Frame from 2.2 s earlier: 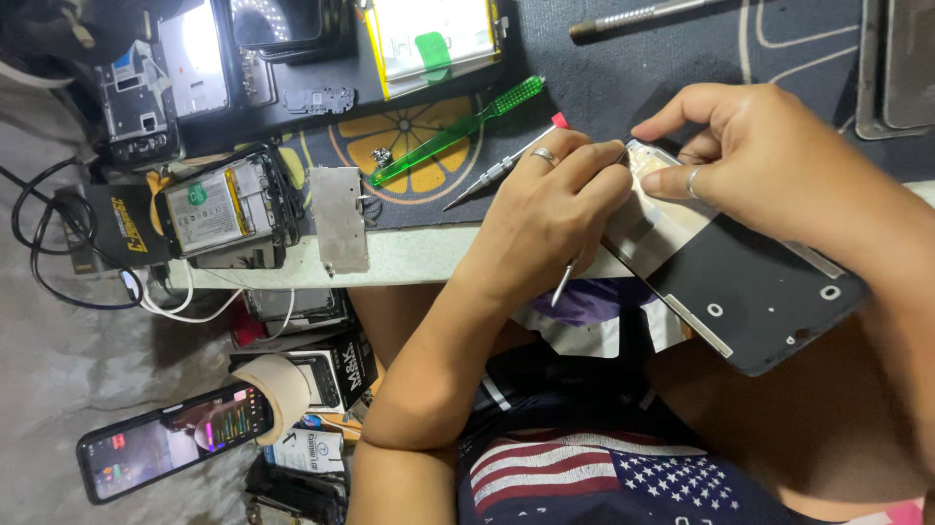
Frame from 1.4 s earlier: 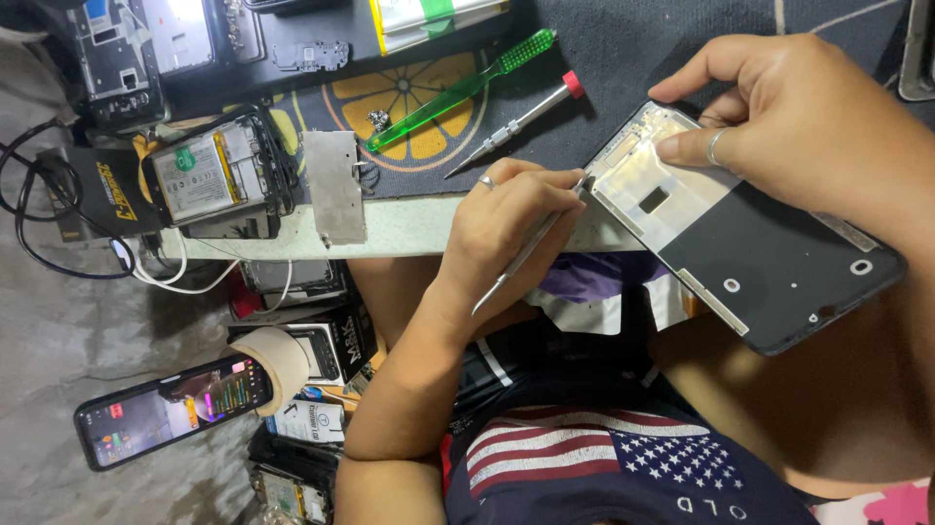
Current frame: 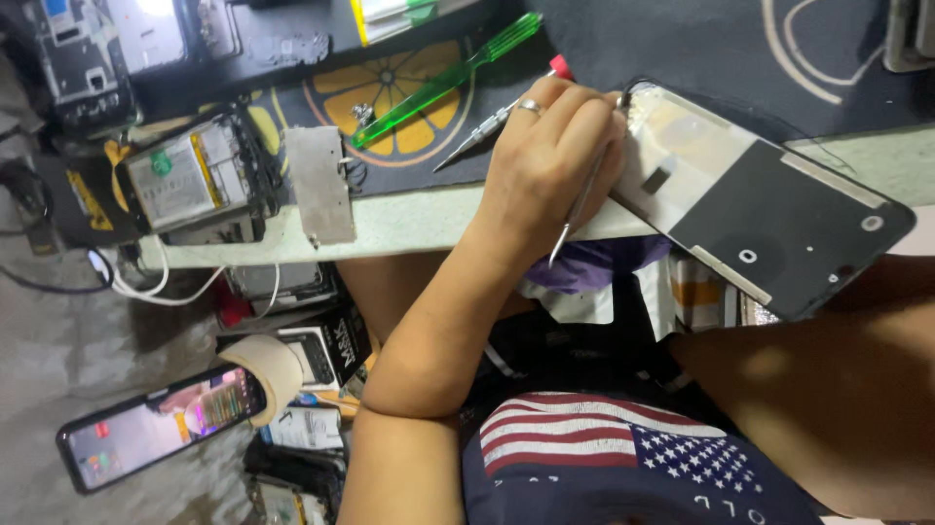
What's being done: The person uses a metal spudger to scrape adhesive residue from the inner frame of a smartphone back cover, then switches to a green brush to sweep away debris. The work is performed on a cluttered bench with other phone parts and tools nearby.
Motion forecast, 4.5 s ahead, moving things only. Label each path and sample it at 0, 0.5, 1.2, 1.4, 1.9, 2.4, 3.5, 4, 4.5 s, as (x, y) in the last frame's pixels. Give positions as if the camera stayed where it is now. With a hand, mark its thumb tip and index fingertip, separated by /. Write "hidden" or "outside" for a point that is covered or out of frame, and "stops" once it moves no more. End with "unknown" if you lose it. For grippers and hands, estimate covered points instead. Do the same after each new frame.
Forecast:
black and silver phone frame: (751, 201) (748, 213) (714, 217) (712, 224) (715, 229) (710, 225) (715, 219) (711, 215) (706, 233)
metal spudger: (590, 179) (573, 190) (511, 238) (512, 238) (522, 238) (529, 225) (522, 228) stops
left hand: (615, 138)/(609, 133) (609, 135)/(602, 136) (552, 193)/(541, 182) (554, 194)/(545, 182) (558, 197)/(549, 187) (565, 185)/(558, 175) (563, 188)/(556, 177) stops

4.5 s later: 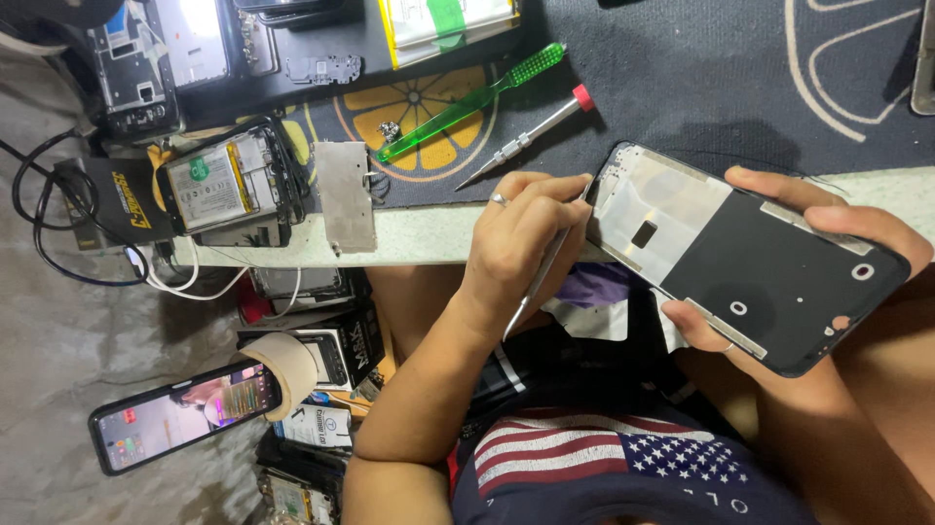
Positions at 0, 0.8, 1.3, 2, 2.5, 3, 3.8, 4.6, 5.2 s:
metal spudger: (548, 258) (538, 259) (530, 257) (535, 255) (547, 261) (561, 260) (568, 249) (545, 252) (560, 238)
left hand: (585, 212)/(576, 207) (581, 222)/(574, 213) (579, 222)/(567, 214) (583, 218)/(571, 212) (582, 219)/(574, 216) (583, 222)/(582, 209) (587, 215)/(589, 198) (589, 206)/(580, 201) (597, 195)/(591, 187)
right hand: (715, 249)/(753, 247) (708, 273)/(761, 218) (750, 194)/(681, 265) (749, 207)/(685, 258) (764, 212)/(702, 252) (735, 197)/(670, 239) (672, 290)/(731, 211) (661, 274)/(749, 215) (688, 278)/(734, 236)

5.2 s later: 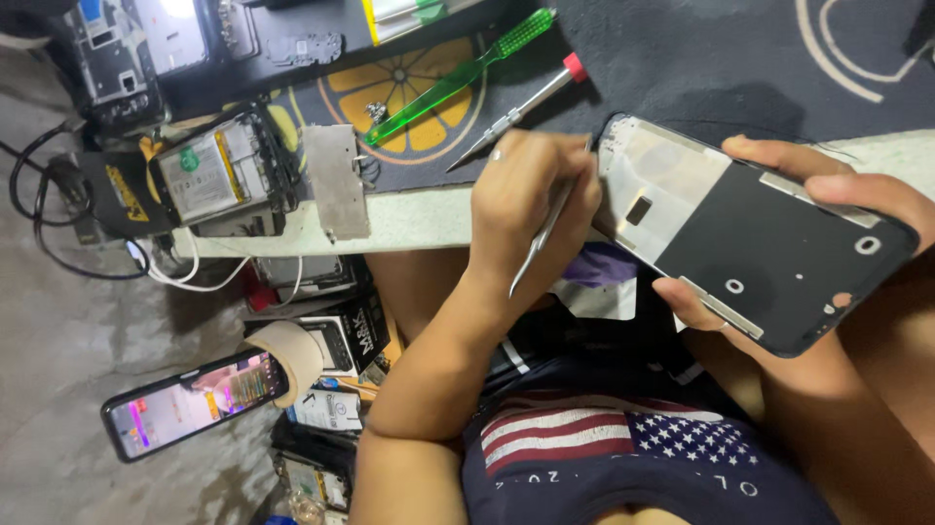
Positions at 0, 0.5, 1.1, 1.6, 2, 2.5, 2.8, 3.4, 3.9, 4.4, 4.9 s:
black and silver phone frame: (736, 233) (725, 233) (744, 235) (769, 204) (776, 168) (787, 157) (786, 154) (782, 163) stops
metal spudger: (549, 222) (531, 239) (566, 204) (551, 232) (549, 261) (569, 262) (571, 261) (549, 261) (554, 272) (555, 259) (561, 265)
left hand: (586, 176)/(577, 167) (571, 193)/(554, 194) (604, 159)/(590, 156) (591, 176)/(576, 185) (585, 211)/(573, 212) (597, 222)/(594, 207) (598, 226)/(596, 209) (588, 212)/(582, 212) (574, 224)/(575, 212) (596, 206)/(583, 207) (595, 209)/(587, 212)
right hand: (689, 259)/(733, 212) (695, 237)/(727, 223) (771, 197)/(686, 240) (727, 254)/(815, 142) (768, 184)/(829, 121) (781, 174)/(839, 103) (776, 173)/(821, 112) (775, 176)/(829, 113) (777, 183)/(830, 131) (773, 181)/(832, 130) (769, 183)/(827, 134)

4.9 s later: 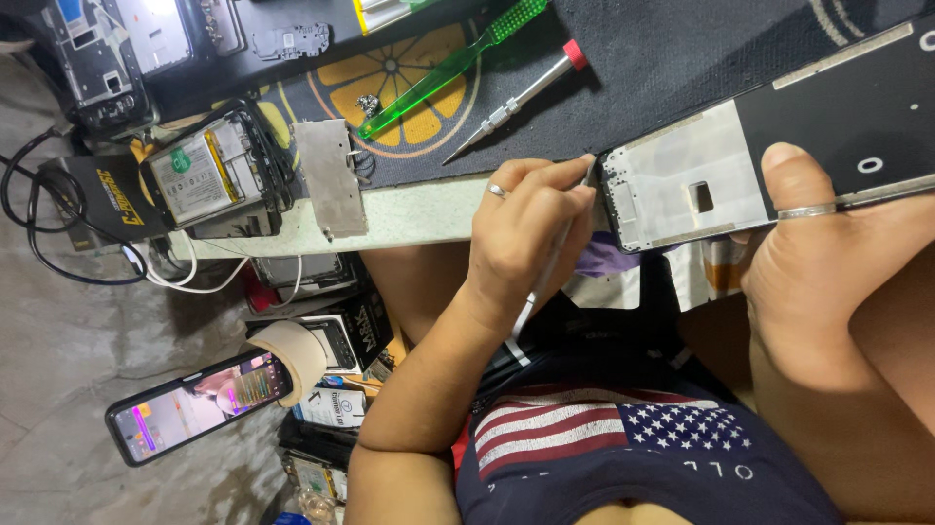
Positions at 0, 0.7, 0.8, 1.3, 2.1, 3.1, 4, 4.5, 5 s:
black and silver phone frame: (779, 144) (723, 131) (712, 124) (718, 119) (722, 117) (713, 118) (720, 106) (716, 115) (713, 107)
metal spudger: (554, 254) (547, 286) (550, 288) (627, 177) (666, 118) (583, 225) (554, 268) (560, 266) (513, 288)
left hand: (587, 194)/(580, 198) (571, 249)/(572, 232) (569, 253)/(571, 229) (651, 133)/(654, 104) (687, 80)/(693, 51) (620, 166)/(624, 136) (579, 227)/(578, 214) (596, 202)/(590, 199) (556, 239)/(540, 240)
right hand: (768, 162)/(828, 108) (709, 123)/(739, 52) (696, 111)/(720, 39) (703, 110)/(735, 48) (705, 109)/(731, 40) (695, 104)/(739, 26) (696, 108)/(726, 38) (697, 111)/(730, 52) (704, 112)/(757, 39)

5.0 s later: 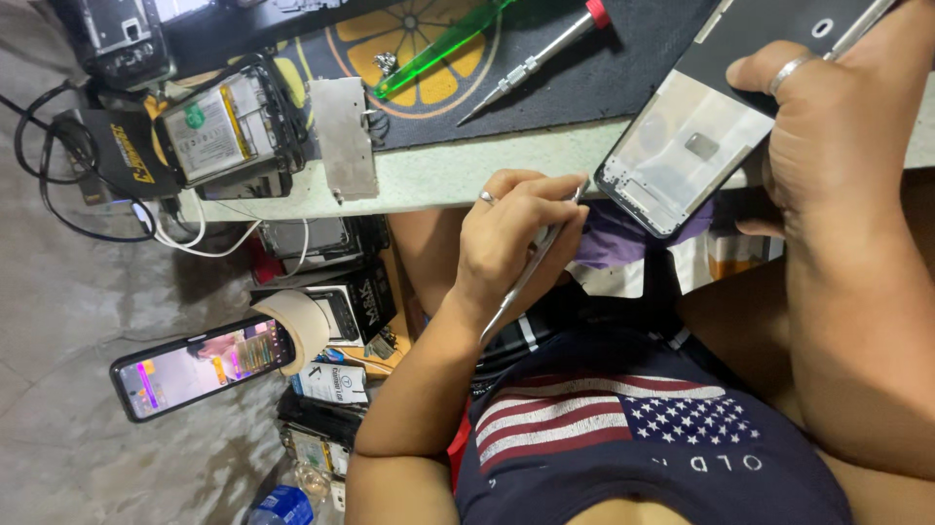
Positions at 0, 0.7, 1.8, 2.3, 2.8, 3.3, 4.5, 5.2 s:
black and silver phone frame: (760, 80) (761, 83) (762, 88) (774, 84) (763, 87) (729, 137) (715, 147) (731, 146)
metal spudger: (536, 258) (576, 225) (612, 187) (612, 210) (664, 128) (624, 204) (652, 147) (638, 186)
left hand: (584, 210)/(569, 208) (612, 173)/(605, 168) (663, 121)/(654, 115) (653, 143)/(643, 139) (719, 47)/(714, 33) (669, 133)/(659, 132) (688, 84)/(680, 81) (682, 156)/(698, 94)
right hand: (749, 86)/(815, 7) (737, 82)/(803, 10) (746, 85)/outside (750, 81)/outside (746, 75)/outside (718, 121)/(736, 78) (710, 127)/(747, 46) (725, 141)/(780, 46)

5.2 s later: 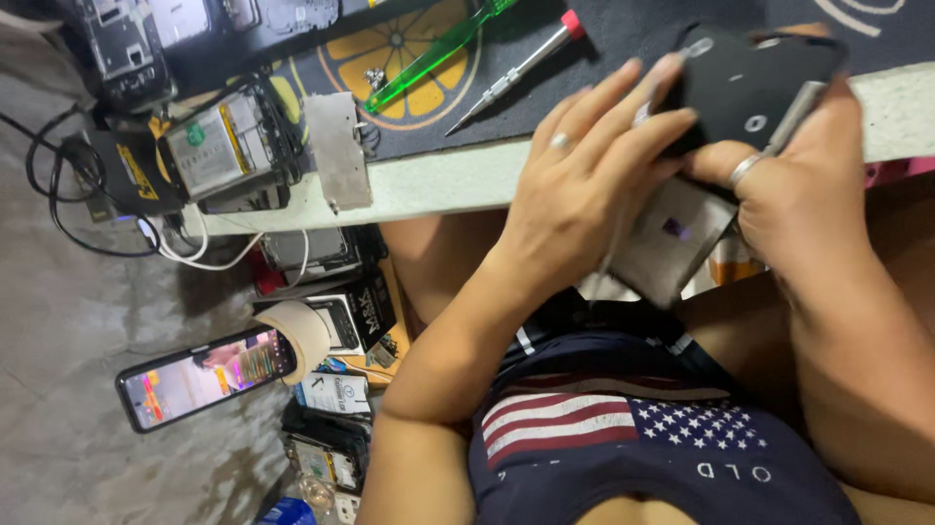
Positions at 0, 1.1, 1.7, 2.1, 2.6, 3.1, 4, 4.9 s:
black and silver phone frame: (711, 163) (786, 83) (779, 86) (776, 93) (790, 92) (764, 110) (744, 133) (727, 144)
metal spudger: (621, 204) (634, 124) (610, 142) (496, 239) (522, 198) (517, 254) (518, 313) (577, 219)
green toothbrush: (454, 41) (751, 58) (652, 96) (487, 188) (526, 144) (506, 205) (516, 263) (559, 152)
left hand: (661, 174)/(671, 119) (643, 110)/(672, 61) (597, 142)/(617, 103) (498, 181)/(513, 144) (523, 176)/(528, 156) (514, 207)/(519, 194) (521, 265)/(524, 239) (567, 196)/(564, 183)
right hand: (705, 158)/(750, 69) (754, 113)/(810, 69) (748, 110)/(813, 64) (753, 107)/(827, 64) (759, 113)/(822, 65) (737, 140)/(845, 84) (710, 146)/(829, 89) (695, 154)/(822, 116)

